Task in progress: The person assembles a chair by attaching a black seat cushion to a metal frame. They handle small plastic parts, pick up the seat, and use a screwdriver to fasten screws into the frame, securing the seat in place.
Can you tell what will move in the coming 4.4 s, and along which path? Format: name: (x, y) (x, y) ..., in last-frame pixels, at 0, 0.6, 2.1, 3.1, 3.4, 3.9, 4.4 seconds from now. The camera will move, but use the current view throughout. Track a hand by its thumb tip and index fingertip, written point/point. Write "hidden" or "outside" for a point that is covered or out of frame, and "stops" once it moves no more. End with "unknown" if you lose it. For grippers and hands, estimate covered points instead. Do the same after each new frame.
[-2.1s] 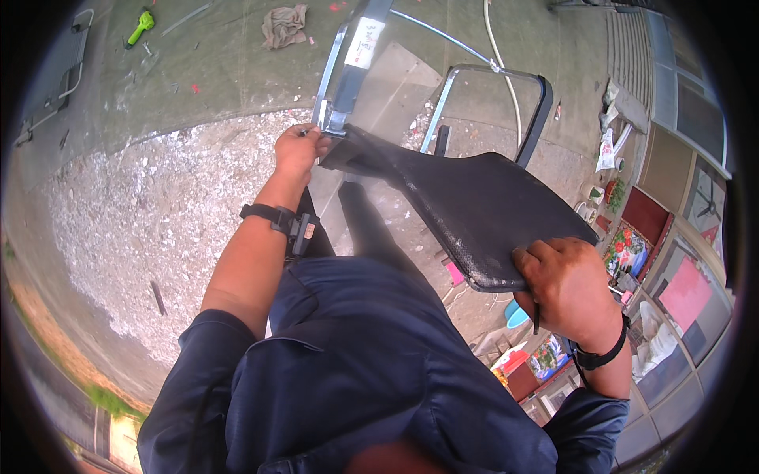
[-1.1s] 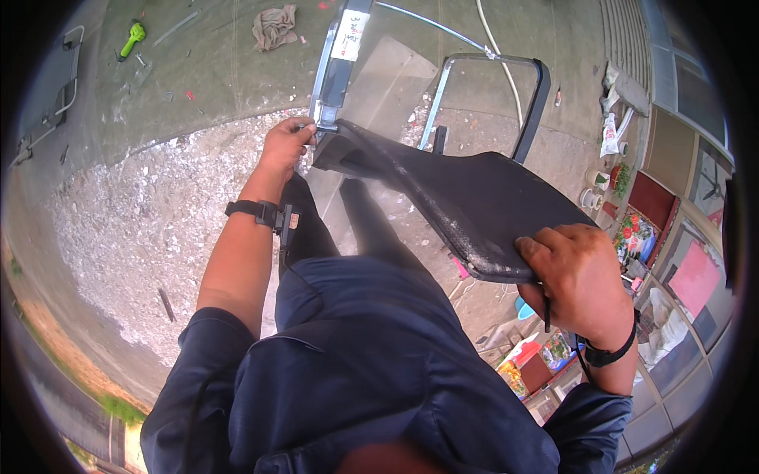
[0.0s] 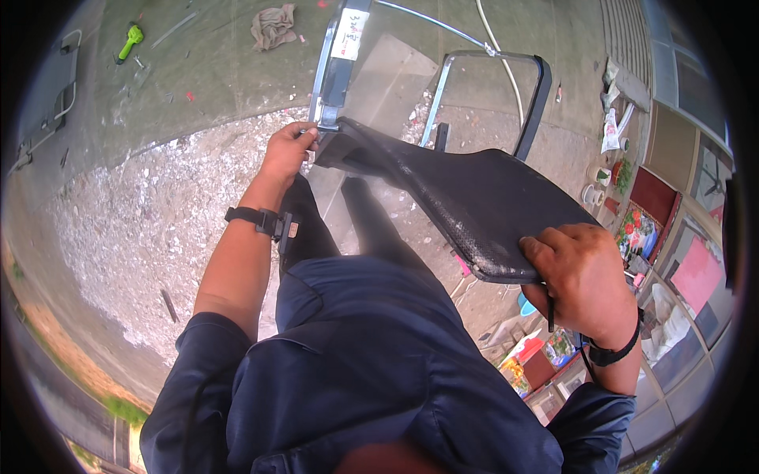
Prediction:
black mesh chair backrest: (480, 201) (481, 203) (454, 196) (479, 208) (507, 213) (472, 196) (483, 211)
folding hex key set: (550, 309) (545, 308) (549, 303) (532, 282) stops
left hand: (315, 131)/(318, 128) (315, 130)/(316, 127) (300, 120)/(309, 124) (380, 175)/(374, 138) (509, 310)/(539, 300) (496, 310)/(522, 308) (464, 251)/(470, 219)
right hand: (534, 284)/(536, 254) (529, 284)/(536, 255) (534, 281)/(534, 253) (530, 261)/(535, 248) stops

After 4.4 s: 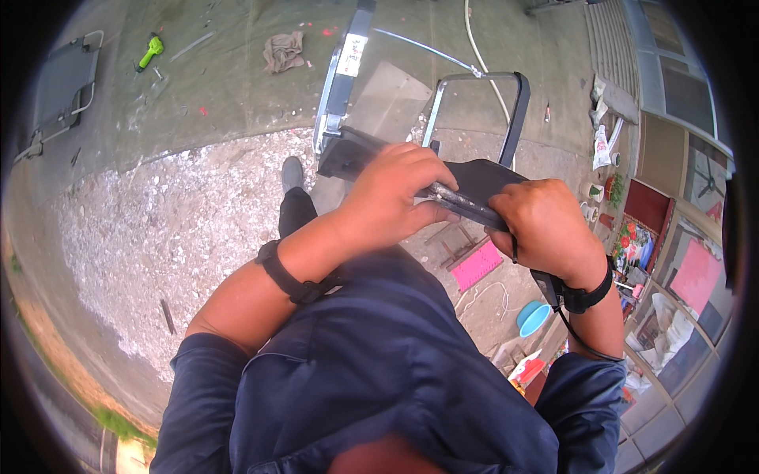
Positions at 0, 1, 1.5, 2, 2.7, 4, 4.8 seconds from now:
black mesh chair backrest: (460, 184) (486, 190) (479, 186) (459, 189) (442, 183) (437, 170) (436, 164)
folding hex key set: (514, 246) (515, 285) (514, 288) (512, 291) (390, 226) (290, 143) (291, 141)
left hand: (446, 217)/(448, 186) (422, 212)/(433, 186) (389, 180)/(376, 151) (478, 288)/(497, 266) (391, 242)/(388, 239) (295, 127)/(296, 145) (301, 131)/(299, 144)
right hand: (505, 230)/(509, 218) (504, 263)/(488, 236) (496, 257)/(482, 224) (494, 266)/(472, 227) (464, 267)/(474, 225) (503, 236)/(512, 225) (508, 215)/(536, 210)

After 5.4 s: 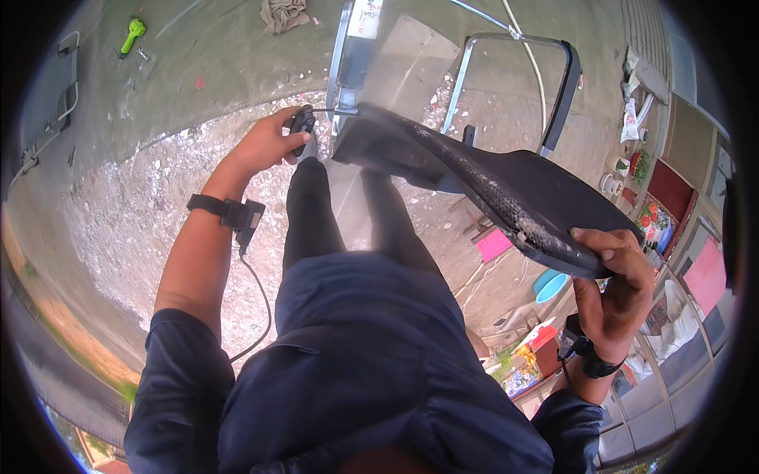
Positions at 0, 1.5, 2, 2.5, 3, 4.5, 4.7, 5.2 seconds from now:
folding hex key set: (301, 128) (299, 109) (297, 129) (300, 96) (300, 85) (301, 109) (302, 128) (309, 121)
left hand: (307, 136)/(301, 110) (299, 130)/(301, 93) (298, 136)/(294, 119) (291, 90)/(298, 69) (314, 76)/(300, 57) (308, 99)/(312, 96) (310, 135)/(312, 106) (325, 127)/(310, 99)
right hand: (572, 270)/(602, 263) (574, 269)/(599, 248) (575, 270)/(603, 244) (577, 274)/(602, 250) (574, 273)/(594, 247) (576, 274)/(589, 239) stops

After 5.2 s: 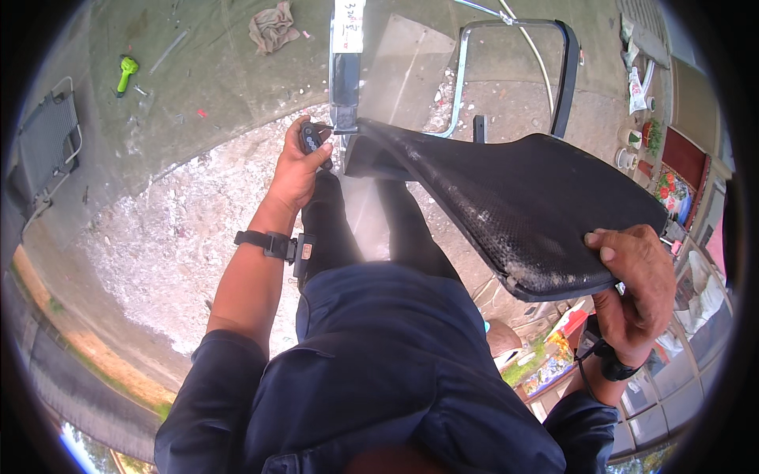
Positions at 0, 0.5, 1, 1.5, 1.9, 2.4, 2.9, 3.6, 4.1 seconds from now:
folding hex key set: (312, 141) (316, 134) (316, 124) (317, 111) (318, 116) (301, 111) (299, 113) (300, 127) (297, 145)
left hand: (329, 146)/(310, 118) (326, 150)/(315, 121) (308, 118)/(313, 106) (313, 128)/(316, 97) (324, 96)/(325, 98) (288, 95)/(297, 94) (304, 106)/(295, 91) (309, 136)/(291, 110) (307, 158)/(299, 134)

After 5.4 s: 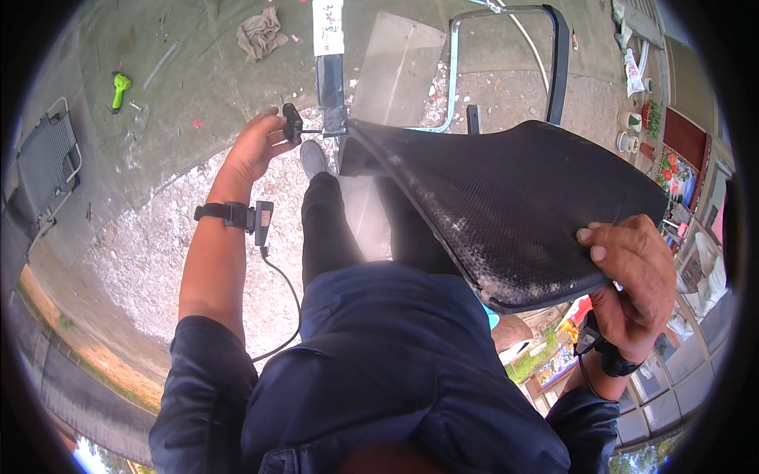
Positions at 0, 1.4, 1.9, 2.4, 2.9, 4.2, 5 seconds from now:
black mesh chair backrest: (510, 201) (512, 198) (514, 200) (518, 195) (511, 199) (515, 193) (488, 171)
folding hex key set: (292, 123) (296, 157) (293, 111) (294, 118) (259, 124) (218, 182) (167, 198)
left hand: (284, 120)/(281, 110) (274, 138)/(297, 140) (270, 89)/(294, 97) (308, 131)/(291, 102) (268, 123)/(263, 116) (216, 176)/(219, 176) (167, 194)/(170, 192)
right hand: (586, 283)/(593, 252) (595, 278)/(597, 246) (597, 282)/(599, 249) (598, 275)/(602, 242) (587, 286)/(589, 259) (577, 267)/(594, 231) (314, 209)/(319, 201)

